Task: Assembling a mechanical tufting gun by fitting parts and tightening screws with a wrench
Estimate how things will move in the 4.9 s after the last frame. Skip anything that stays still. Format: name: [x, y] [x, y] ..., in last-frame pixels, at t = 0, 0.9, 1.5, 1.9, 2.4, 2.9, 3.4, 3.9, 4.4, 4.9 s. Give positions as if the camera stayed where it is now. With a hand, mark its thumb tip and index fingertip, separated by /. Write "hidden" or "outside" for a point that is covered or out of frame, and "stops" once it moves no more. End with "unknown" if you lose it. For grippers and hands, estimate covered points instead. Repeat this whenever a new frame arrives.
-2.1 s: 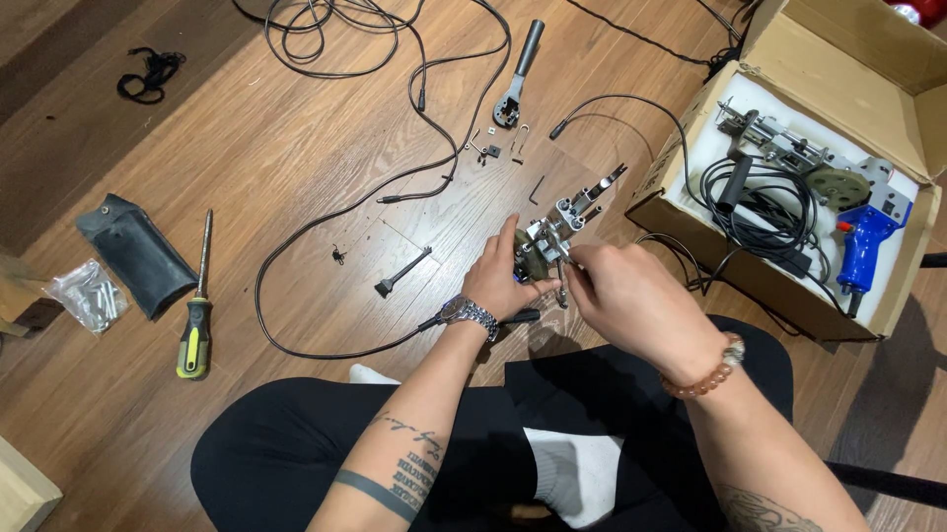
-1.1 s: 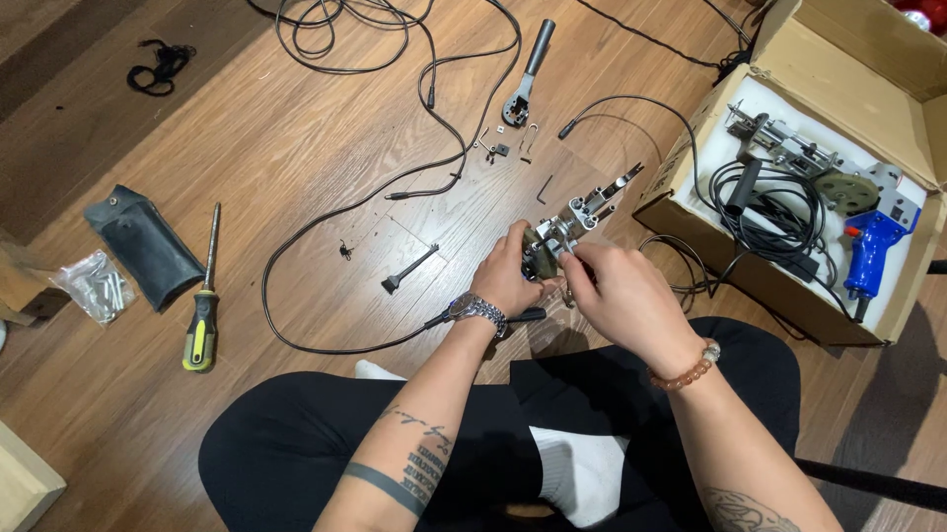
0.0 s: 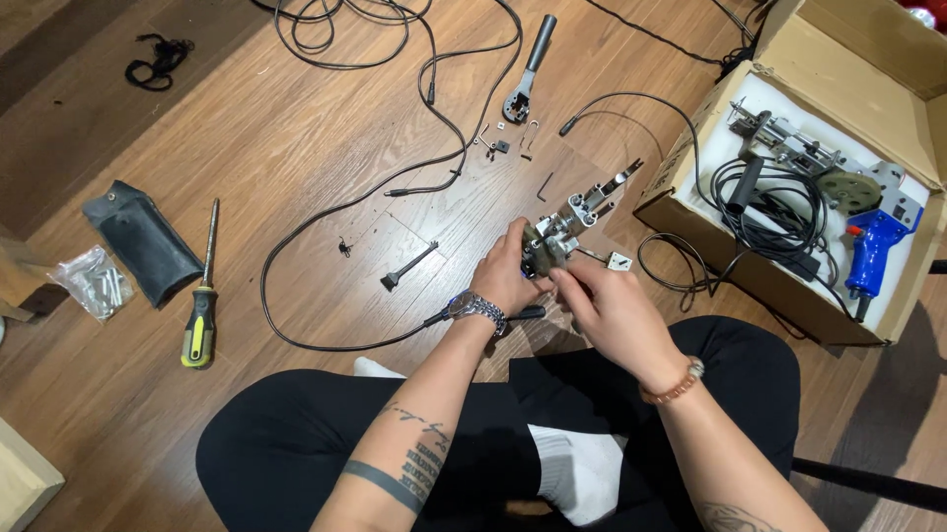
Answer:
small silver open-end wrench: [562, 260] [575, 235] [571, 234] [568, 233] [565, 233] [566, 236] [586, 216] [622, 223] [602, 213] [598, 211]
left hand: [555, 281]/[528, 224] [557, 285]/[528, 227] [557, 285]/[527, 222] [528, 288]/[509, 257] [530, 288]/[509, 265] [528, 287]/[509, 264] [524, 283]/[508, 252] [543, 256]/[517, 208] [548, 224]/[554, 215] [547, 227]/[551, 216]
right hand: [555, 274]/[563, 301] [592, 245]/[609, 265] [573, 219]/[580, 230] [585, 227]/[584, 238] [578, 240]/[588, 253] [591, 251]/[584, 262] [601, 252]/[607, 264] [620, 244]/[627, 240] [602, 225]/[603, 216] [604, 228]/[609, 216]

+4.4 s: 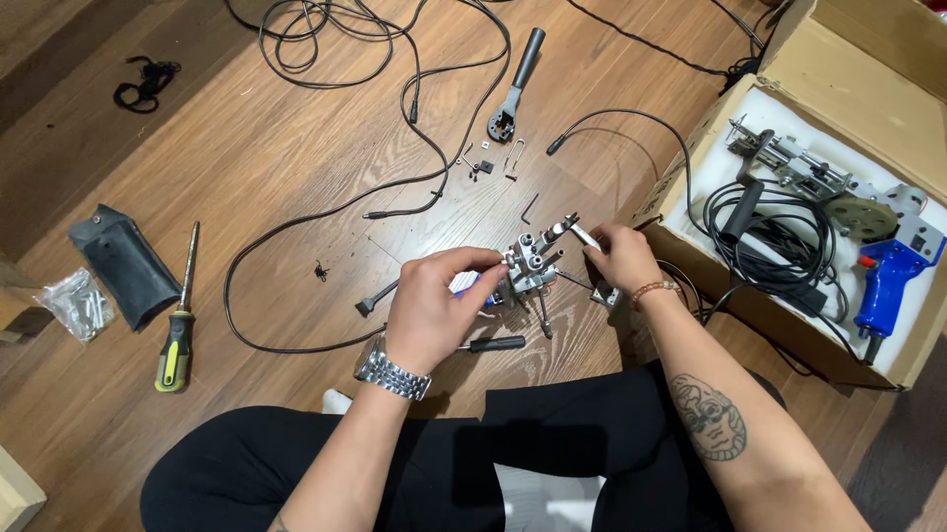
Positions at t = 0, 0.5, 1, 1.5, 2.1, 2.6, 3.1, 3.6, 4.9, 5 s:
metal block with long needle: [601, 294] [601, 294] [601, 294] [601, 294] [601, 294] [601, 294] [601, 294] [601, 293] [622, 233] [626, 232]
left hand: [498, 270]/[505, 260] [497, 273]/[503, 261] [501, 273]/[502, 262] [526, 293]/[512, 234] [452, 250]/[452, 249] [469, 228]/[484, 221] [541, 278]/[527, 237] stops
right hand: [589, 250]/[591, 240] [589, 254]/[595, 241] [565, 232]/[566, 215] [574, 230]/[555, 206] [513, 180]/[510, 184] [499, 177]/[488, 171] [571, 203]/[561, 194] [585, 289]/[590, 264] [633, 256]/[610, 207] [638, 255]/[613, 206]

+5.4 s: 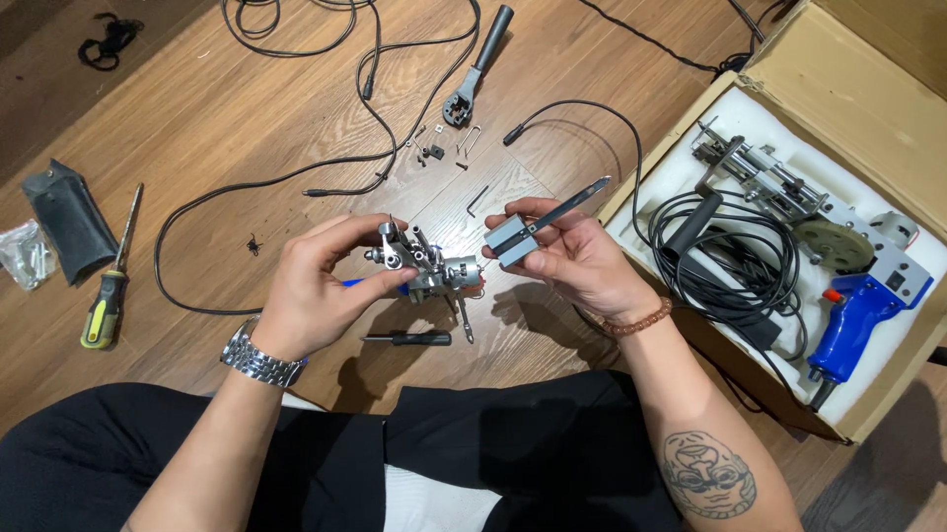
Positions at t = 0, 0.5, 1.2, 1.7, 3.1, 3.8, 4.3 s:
blue-handled tufting gun, partly assembled: [420, 269] [401, 279] [392, 277] [384, 280] [369, 280] stops
small silver open-end wrench: [498, 246] [498, 246] [498, 246] [498, 246] [498, 246] [498, 246] [522, 236]
metal block with long needle: [522, 235] [486, 250] [477, 255] [502, 231] [355, 261] [351, 266] [338, 269]
left hand: [407, 273]/[400, 224] [393, 287]/[386, 238] [388, 298]/[380, 229] [340, 310]/[332, 244] [370, 297]/[371, 242] [369, 300]/[369, 243] [374, 296]/[373, 230]
right hand: [526, 262]/[508, 206] [490, 278]/[478, 220] [485, 291]/[476, 232] [513, 263]/[514, 212] [390, 293]/[380, 229] [387, 294]/[377, 233] [527, 263]/[540, 249]

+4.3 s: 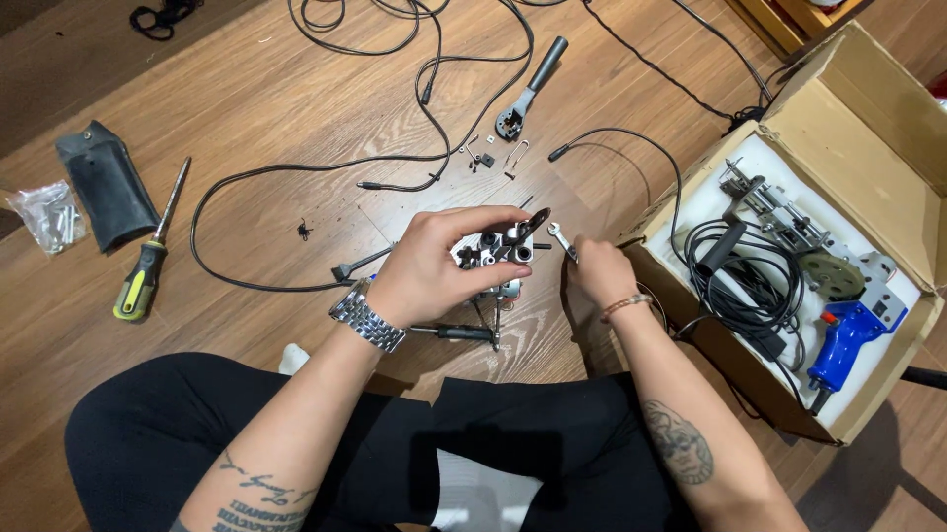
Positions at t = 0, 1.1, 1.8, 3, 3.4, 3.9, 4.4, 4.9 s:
small silver open-end wrench: [565, 244] [600, 250] [606, 269] [561, 288] [536, 303] [577, 274] [558, 260] [580, 273]
metal block with long needle: [521, 244] [520, 242] [520, 242] [519, 242] [517, 245] [504, 250] stops
left hand: [521, 274]/[529, 215] [519, 274]/[523, 223] [521, 273]/[520, 223] [520, 273]/[516, 220] [518, 272]/[515, 224] [507, 282]/[501, 244] [489, 290]/[499, 228] [473, 301]/[470, 248]
right hand: [569, 268]/[580, 257] [617, 312]/[598, 282] [610, 329]/[595, 298] [549, 344]/[532, 320] [527, 354]/[520, 331] [572, 311]/[559, 289] [550, 292]/[568, 288] [495, 287]/[495, 254]

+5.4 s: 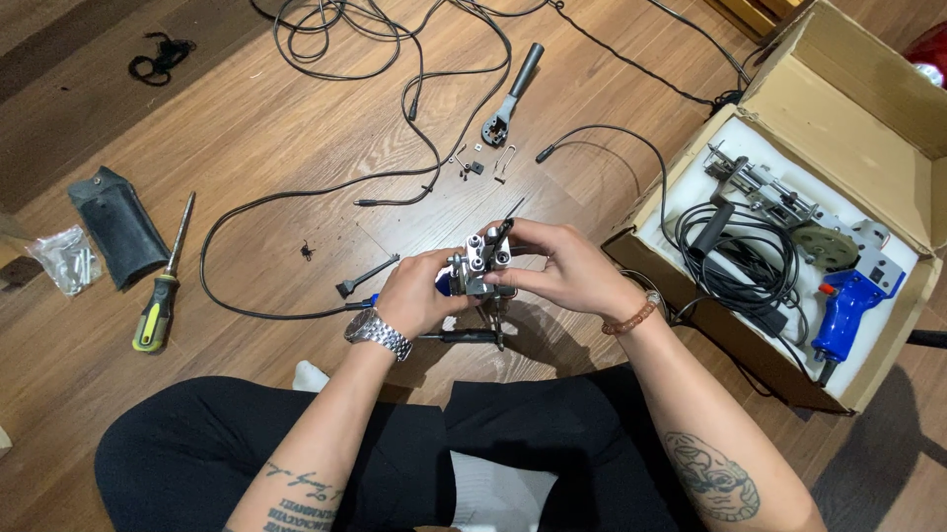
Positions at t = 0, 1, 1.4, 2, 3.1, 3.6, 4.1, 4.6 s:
left hand: [466, 304]/[465, 253] [495, 296]/[489, 226] [493, 286]/[491, 232] [500, 282]/[495, 229] [433, 266]/[453, 224] [463, 175]/[460, 167] [473, 173]/[471, 165] [471, 173]/[469, 167]
right hand: [487, 278]/[475, 230] [496, 348]/[502, 340] [523, 358]/[517, 290] [525, 261]/[521, 241] [550, 220]/[541, 206] [484, 150]/[482, 149] [484, 141]/[484, 140] [545, 173]/[547, 157]

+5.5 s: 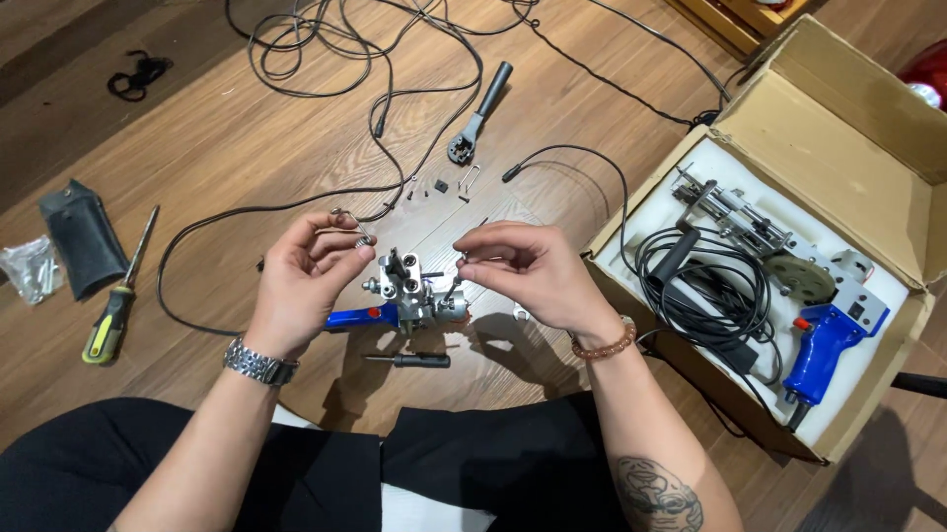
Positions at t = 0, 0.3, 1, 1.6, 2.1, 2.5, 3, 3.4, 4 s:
small wire spring: [360, 233] [359, 243] [366, 243] [367, 242] [369, 244] [368, 243] [370, 243] [374, 238] [436, 186]
small metal nut: [460, 260] [442, 275] [422, 278] [422, 278] [420, 277] [420, 279] [420, 279] [421, 282] hidden
left hand: [371, 250]/[352, 218] [371, 259]/[352, 230] [372, 259]/[357, 233] [372, 261]/[358, 236] [373, 261]/[362, 235] [375, 260]/[362, 235] [378, 262]/[367, 235] [378, 258]/[368, 231] [436, 223]/[440, 202]
right hand: [463, 274]/[454, 243] [450, 288]/[434, 259] [431, 289]/[417, 263] [427, 289]/[420, 257] [424, 289]/[429, 251] [424, 288]/[431, 248] [423, 287]/[429, 246] [427, 290]/[428, 244] [435, 242]/[437, 201]

